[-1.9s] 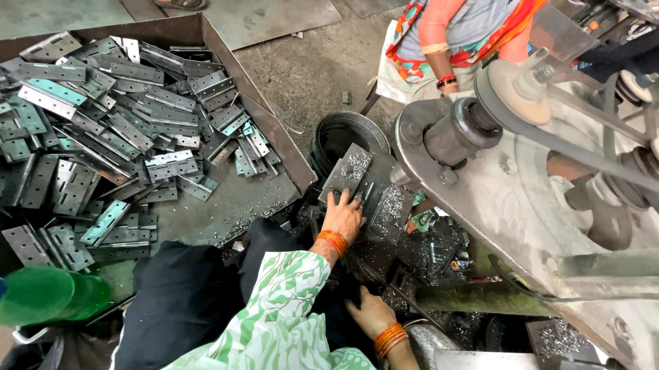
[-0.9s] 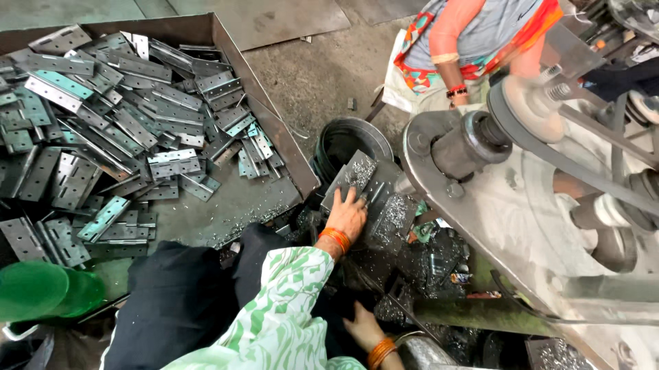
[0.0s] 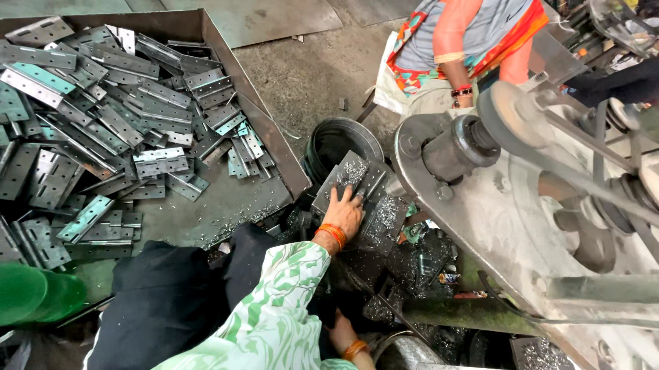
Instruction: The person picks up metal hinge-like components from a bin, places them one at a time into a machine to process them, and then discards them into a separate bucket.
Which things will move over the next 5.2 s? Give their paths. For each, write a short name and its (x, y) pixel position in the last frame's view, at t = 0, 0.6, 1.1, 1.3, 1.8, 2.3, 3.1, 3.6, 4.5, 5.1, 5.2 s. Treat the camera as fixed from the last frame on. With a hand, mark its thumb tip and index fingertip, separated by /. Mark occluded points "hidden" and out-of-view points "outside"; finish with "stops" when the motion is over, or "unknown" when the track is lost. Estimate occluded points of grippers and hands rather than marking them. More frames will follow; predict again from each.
thin metal hook rod: hidden (273, 129) (273, 129) (273, 129) (256, 120) (246, 62) (204, 130) (237, 179) (228, 87) (231, 147) (219, 175)
left hand: (357, 215)/(357, 208) (319, 219)/(321, 202) (222, 216)/(221, 196) (229, 218)/(227, 201) (231, 214)/(227, 204) (234, 215)/(231, 207) (222, 205)/(218, 199) (200, 200)/(194, 193) (212, 197)/(207, 192) (219, 201)/(216, 195) (219, 204)/(216, 198)
right hand: (323, 318)/(332, 303) (331, 317)/(347, 306) (298, 254)/(315, 229) (260, 190)/(274, 167) (284, 148)/(291, 137) (271, 114)/(275, 103) (217, 155)/(220, 148) (255, 207)/(254, 198) (241, 115)/(241, 99) (257, 176)/(248, 156) (251, 202)/(237, 181)

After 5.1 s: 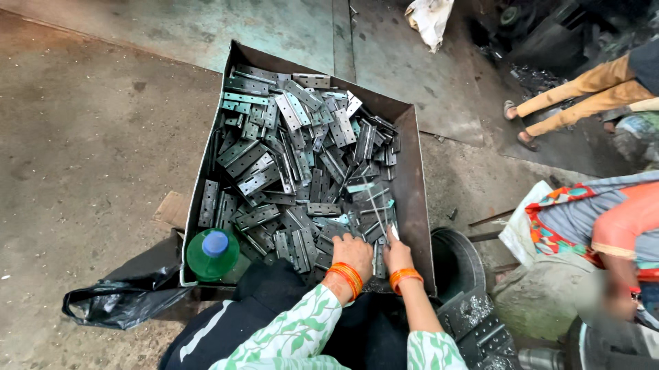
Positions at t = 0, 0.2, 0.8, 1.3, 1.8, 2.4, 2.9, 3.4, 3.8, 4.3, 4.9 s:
thin metal hook rod: (375, 208) (359, 229) (392, 154) (364, 194) (378, 246) (428, 232) (444, 245) stops
steel hinge: hidden hidden hidden hidden hidden hidden hidden hidden (361, 249) (358, 250) (375, 259)
left hand: (365, 259)/(362, 251) (363, 261)/(360, 254) (366, 258)/(363, 251) (366, 254)/(362, 246) (351, 236)/(346, 230) (350, 265)/(353, 256) (348, 263)/(352, 257) (348, 262)/(355, 242) (359, 248)/(349, 225) (357, 245)/(351, 227) (369, 256)/(364, 237)
right hand: (386, 245)/(387, 225) (378, 269)/(376, 245) (396, 191)/(404, 174) (373, 237)/(375, 213) (392, 288)/(392, 262) (433, 255)/(436, 241) (465, 268)/(439, 260) (435, 361)/(452, 335) outside outside outside

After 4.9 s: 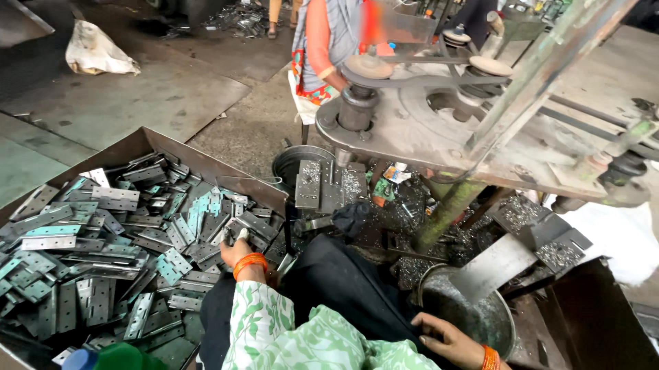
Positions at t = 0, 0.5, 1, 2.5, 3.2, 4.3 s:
black cloth rag: (355, 218) (355, 218) (355, 218) (355, 218) (337, 208) (348, 248)
bent metal lever handle: (317, 223) (317, 223) (317, 223) hidden hidden (334, 236)
steel hinge: (250, 230) (243, 231) (254, 231) (270, 215) (289, 199) (324, 168)
left hand: (244, 235)/(228, 230) (236, 238)/(218, 230) (249, 237)/(233, 227) (271, 217)/(256, 211) (292, 205)/(276, 192) (327, 198)/(324, 195)
right hand: (423, 342)/(414, 329) (428, 266)/(421, 248) (482, 252)/(470, 244) (362, 268)/(355, 261) (342, 209)/(342, 194) (348, 267)/(351, 244)

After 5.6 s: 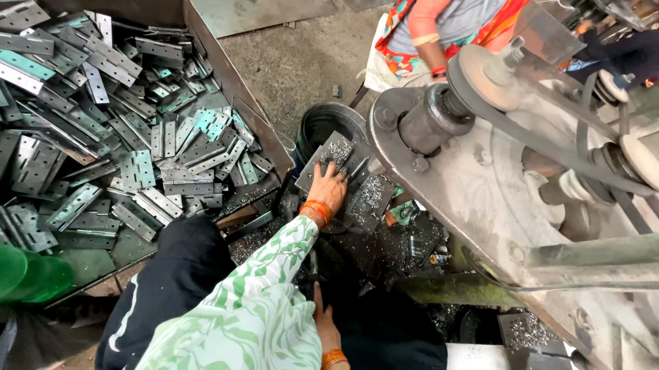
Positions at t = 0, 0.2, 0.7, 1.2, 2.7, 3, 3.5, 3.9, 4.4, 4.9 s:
black cloth rag: (315, 292) (322, 284) (322, 281) (328, 271) (343, 240) (343, 240) (341, 238) (335, 270) (331, 281) (327, 286)
bent metal lever handle: (313, 261) (320, 257) (321, 253) (326, 243) hidden hidden hidden hidden hidden hidden
steel hinge: (355, 171) (359, 171) (367, 164) (346, 190) hidden hidden hidden hidden hidden hidden
left hand: (340, 191)/(341, 186) (340, 193)/(344, 184) (348, 187)/(351, 178) (326, 220)/(327, 211) (329, 210)/(333, 194) (331, 206)/(333, 197) (329, 214)/(329, 210) (334, 208)/(332, 204) (333, 203)/(333, 201) (335, 200)/(335, 196)
right hand: (306, 315)/(322, 280) (313, 309)/(331, 272) (307, 316)/(321, 281) (322, 294)/(334, 259) (351, 222)/(351, 206) (359, 228)/(358, 213) (343, 237)/(364, 209) (331, 286)/(351, 264) (321, 302)/(345, 274) (319, 302)/(342, 276)

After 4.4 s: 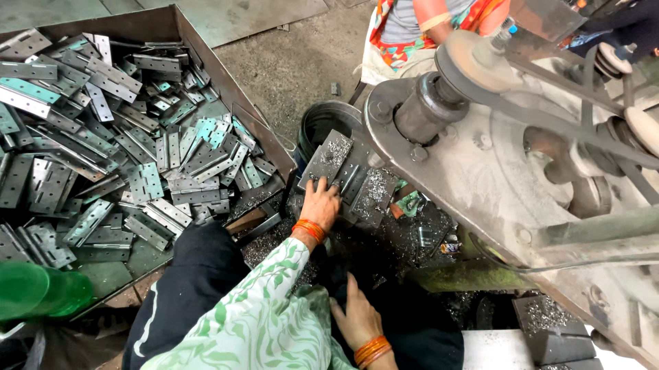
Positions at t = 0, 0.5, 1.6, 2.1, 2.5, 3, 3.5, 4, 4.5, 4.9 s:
black cloth rag: (340, 282) (335, 286) (327, 296) (329, 294) (344, 288) (342, 299) (335, 295) (336, 295) (345, 291) (343, 282)
bent metal lever handle: hidden hidden hidden hidden (336, 255) (313, 255) (305, 248) (310, 249) (325, 248) (332, 245)
steel hinge: (350, 181) (352, 179) (357, 172) (360, 163) (365, 162) hidden hidden hidden hidden hidden
steel hinge: hidden hidden hidden hidden hidden hidden (188, 221) (193, 213) (214, 182) (336, 191)
left hand: (334, 204)/(333, 202) (336, 201)/(336, 197) (341, 194)/(340, 192) (345, 191)/(345, 187) (335, 196)/(337, 186) (162, 231)/(162, 215) (171, 238)/(186, 220) (180, 229)/(193, 217) (198, 200)/(209, 185) (335, 193)/(333, 167)
right hand: (332, 303)/(352, 273) (329, 303)/(350, 275) (320, 323)/(344, 288) (322, 317)/(342, 286) (340, 312)/(355, 280) (339, 316)/(355, 288) (332, 311)/(348, 284) (333, 312)/(349, 283) (345, 310)/(361, 280) (343, 305)/(359, 275)

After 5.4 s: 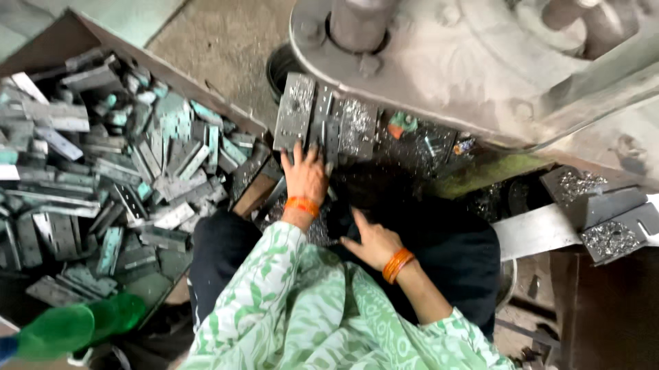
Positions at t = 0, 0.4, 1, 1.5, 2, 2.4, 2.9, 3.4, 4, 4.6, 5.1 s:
black cloth rag: (343, 222) (334, 211) (334, 232) (339, 240) (338, 240) (341, 221) (338, 229) (336, 223) (334, 179) (334, 179) (336, 222)
bent metal lever handle: (316, 193) (318, 196) (322, 200) (326, 209) (326, 207) (325, 193) (324, 202) (319, 196) hidden hidden (321, 200)
steel hinge: (324, 123) (321, 115) (316, 100) (322, 103) (324, 102) (326, 98) (319, 100) (314, 144) hidden hidden hidden
steel hinge: hidden hidden hidden hidden hidden hidden hidden hidden (329, 149) (321, 135) (319, 125)
left hand: (322, 168)/(320, 154) (317, 153)/(316, 146) (317, 146)/(314, 142) (317, 139)/(316, 132) (319, 135)/(318, 130) (322, 132)/(321, 125) (316, 133)/(313, 128) (304, 176)/(304, 162) (304, 153)/(306, 146) (311, 162)/(309, 147) (315, 155)/(315, 148)
right hand: (344, 240)/(357, 205) (339, 225)/(352, 199) (340, 253)/(350, 218) (346, 264)/(352, 229) (347, 260)/(354, 226) (346, 236)/(355, 204) (344, 247)/(352, 215) (336, 235)/(346, 206) (353, 156)/(353, 142) (345, 153)/(338, 138) (336, 246)/(338, 209)

